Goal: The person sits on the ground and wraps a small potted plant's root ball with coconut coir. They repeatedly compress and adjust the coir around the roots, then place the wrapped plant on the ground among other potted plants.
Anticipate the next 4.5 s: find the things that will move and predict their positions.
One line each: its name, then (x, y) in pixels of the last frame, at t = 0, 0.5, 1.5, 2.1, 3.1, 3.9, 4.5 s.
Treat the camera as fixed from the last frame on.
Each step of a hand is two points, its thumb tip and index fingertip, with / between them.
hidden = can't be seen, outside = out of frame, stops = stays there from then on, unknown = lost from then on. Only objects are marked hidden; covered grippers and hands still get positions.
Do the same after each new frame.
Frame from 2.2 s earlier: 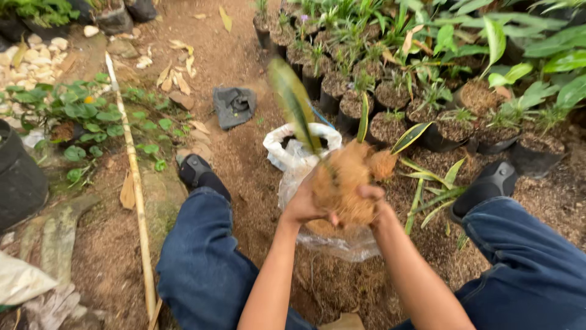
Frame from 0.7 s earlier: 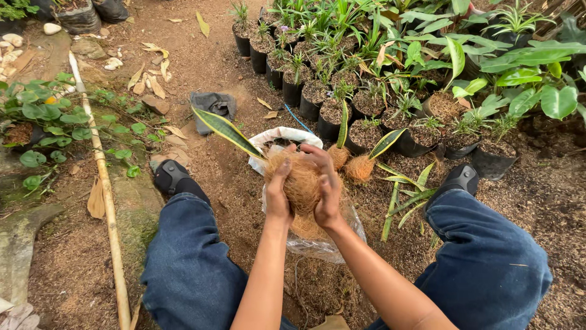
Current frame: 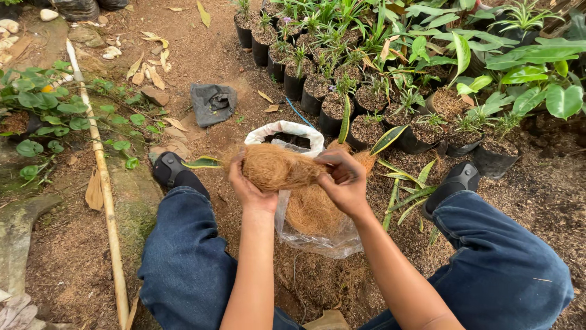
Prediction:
snake plant with coir-wrapped root ball: (266, 168) (250, 170) (280, 189) (295, 167) (305, 164) (323, 170) (291, 167)
loose tuft of coconut coir: (307, 171) (363, 153) (348, 194) hidden hidden hidden hidden
left hand: (238, 154)/(253, 145) (220, 157)/(237, 144) (261, 166)/(275, 155) (307, 167)/(293, 141) (284, 149)/(285, 144) (330, 172)/(303, 131) (313, 176)/(292, 148)
right hand: (320, 175)/(316, 163) (402, 147)/(404, 145) (294, 207)/(290, 161) (318, 159)/(312, 150) (342, 141)/(321, 134) (343, 150)/(330, 150) (308, 151)/(294, 148)

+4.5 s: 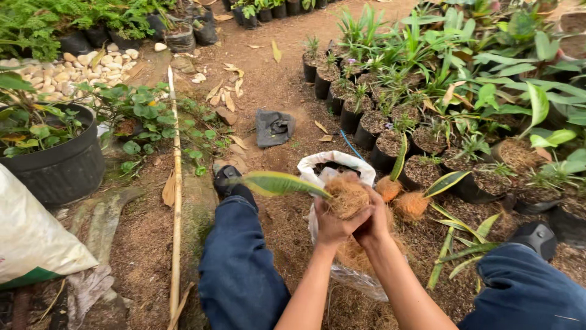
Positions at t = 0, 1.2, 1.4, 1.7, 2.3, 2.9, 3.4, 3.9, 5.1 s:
snake plant with coir-wrapped root ball: (346, 198) (343, 206) (342, 211) (329, 205) (352, 202) (337, 208) (329, 207) (339, 196) (342, 205)
left hand: (369, 210)/(351, 180) (330, 197)/(334, 187) (328, 196)/(336, 191) (304, 188)/(321, 185) (349, 197)/(335, 171) (346, 195)/(341, 190) (323, 189)/(328, 193) (354, 196)/(343, 180) (329, 182)/(340, 184)
right hand: (364, 185)/(350, 180) (354, 185)/(346, 181) (354, 186)/(343, 183) (323, 231)/(351, 185) (368, 185)/(360, 186) (350, 183)/(342, 182) (333, 197)/(330, 181) (366, 182)/(354, 174) (351, 193)/(345, 183)

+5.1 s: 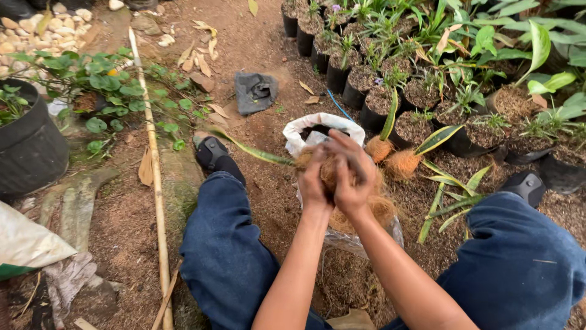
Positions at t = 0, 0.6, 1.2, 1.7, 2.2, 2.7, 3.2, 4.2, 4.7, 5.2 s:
snake plant with coir-wrapped root ball: (328, 171) (344, 157) (333, 173) (340, 176) (346, 160) (344, 171) (343, 174) (338, 170) (333, 176) (303, 169)
left hand: (313, 147)/(325, 148) (351, 159)/(330, 136) (325, 160)/(333, 152) (318, 150)/(330, 141) (320, 157)/(305, 124) (346, 161)/(353, 149) (326, 152)/(343, 129) (309, 158)/(330, 152) (330, 168)/(337, 146) (270, 160)/(296, 144)
right hand: (336, 157)/(330, 146) (365, 140)/(357, 136) (346, 145)/(334, 144) (336, 176)/(338, 150) (369, 148)/(360, 143) (361, 148)/(349, 145) (360, 149)/(349, 148) (339, 174)/(333, 153) (345, 149)/(337, 152) (348, 147)/(346, 133)

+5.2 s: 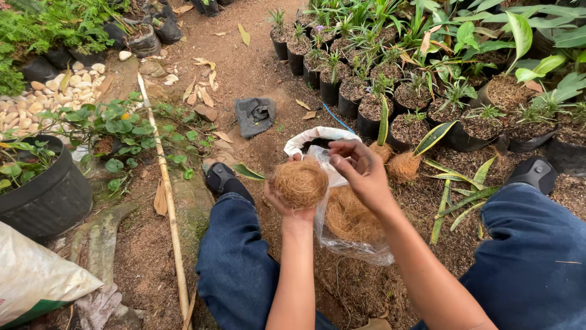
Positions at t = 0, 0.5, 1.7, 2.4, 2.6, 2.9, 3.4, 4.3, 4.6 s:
snake plant with coir-wrapped root ball: (299, 183) (317, 184) (327, 181) (322, 181) (318, 176) (330, 179) (333, 185) (360, 181) (391, 187)
left hand: (268, 179)/(289, 160) (291, 169)/(311, 162) (299, 173)/(320, 165) (300, 170)/(313, 157) (297, 171)/(317, 157) (326, 165)/(312, 151) (330, 170)/(315, 147) (339, 174)/(322, 134) (405, 203)/(359, 158)
right hand: (332, 158)/(331, 145) (355, 159)/(351, 157) (335, 208)/(342, 160) (346, 157)/(340, 144) (340, 192)/(347, 140) (333, 163)/(327, 157) (338, 168)/(332, 168) (394, 159)/(378, 149) (418, 174)/(405, 163)

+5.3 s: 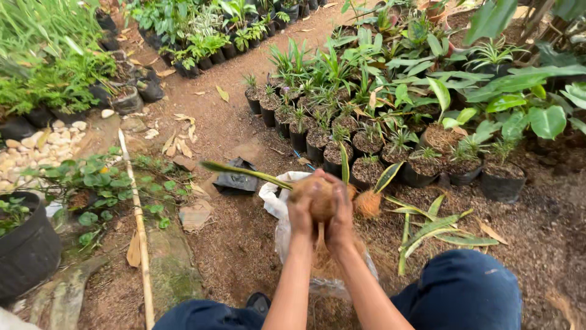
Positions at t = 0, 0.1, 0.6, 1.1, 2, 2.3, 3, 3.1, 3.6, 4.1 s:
snake plant with coir-wrapped root ball: (317, 196) (301, 184) (294, 200) (295, 218) (315, 211) (306, 215) (308, 224) (300, 226) (299, 236) (278, 230)
left hand: (317, 186)/(317, 176) (299, 174)/(301, 165) (288, 190)/(290, 178) (290, 207)/(287, 195) (265, 199)/(285, 172) (236, 196)/(251, 175) (287, 210)/(295, 199) (278, 215)/(290, 205) (293, 221)/(293, 215) (261, 218)/(266, 212)
right hand: (339, 191)/(326, 180) (312, 179)/(319, 156) (294, 204)/(312, 171) (302, 214)/(305, 201) (317, 215)/(333, 191) (309, 222)/(329, 198) (322, 210)/(321, 205) (315, 213)/(323, 197) (315, 232)/(315, 215) (341, 217)/(342, 220)

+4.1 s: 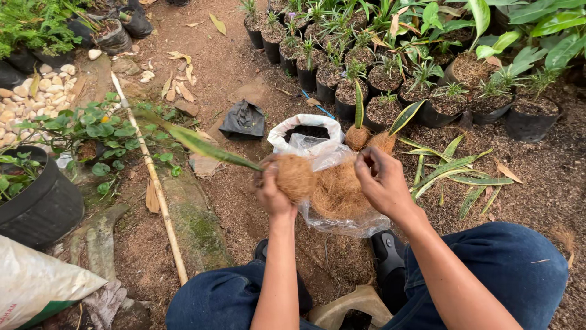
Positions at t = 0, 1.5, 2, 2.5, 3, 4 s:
snake plant with coir-wrapped root ball: (292, 178) (334, 184) stops
left hand: (274, 167)/(278, 160) (339, 171)/(340, 163) (330, 177)/(326, 161) (329, 176)/(319, 156) stops
right hand: (359, 163)/(359, 166) (347, 156)/(336, 154) (340, 162)/(337, 161) (337, 165)/(342, 153) (332, 169)/(340, 161) (334, 168)/(338, 159)

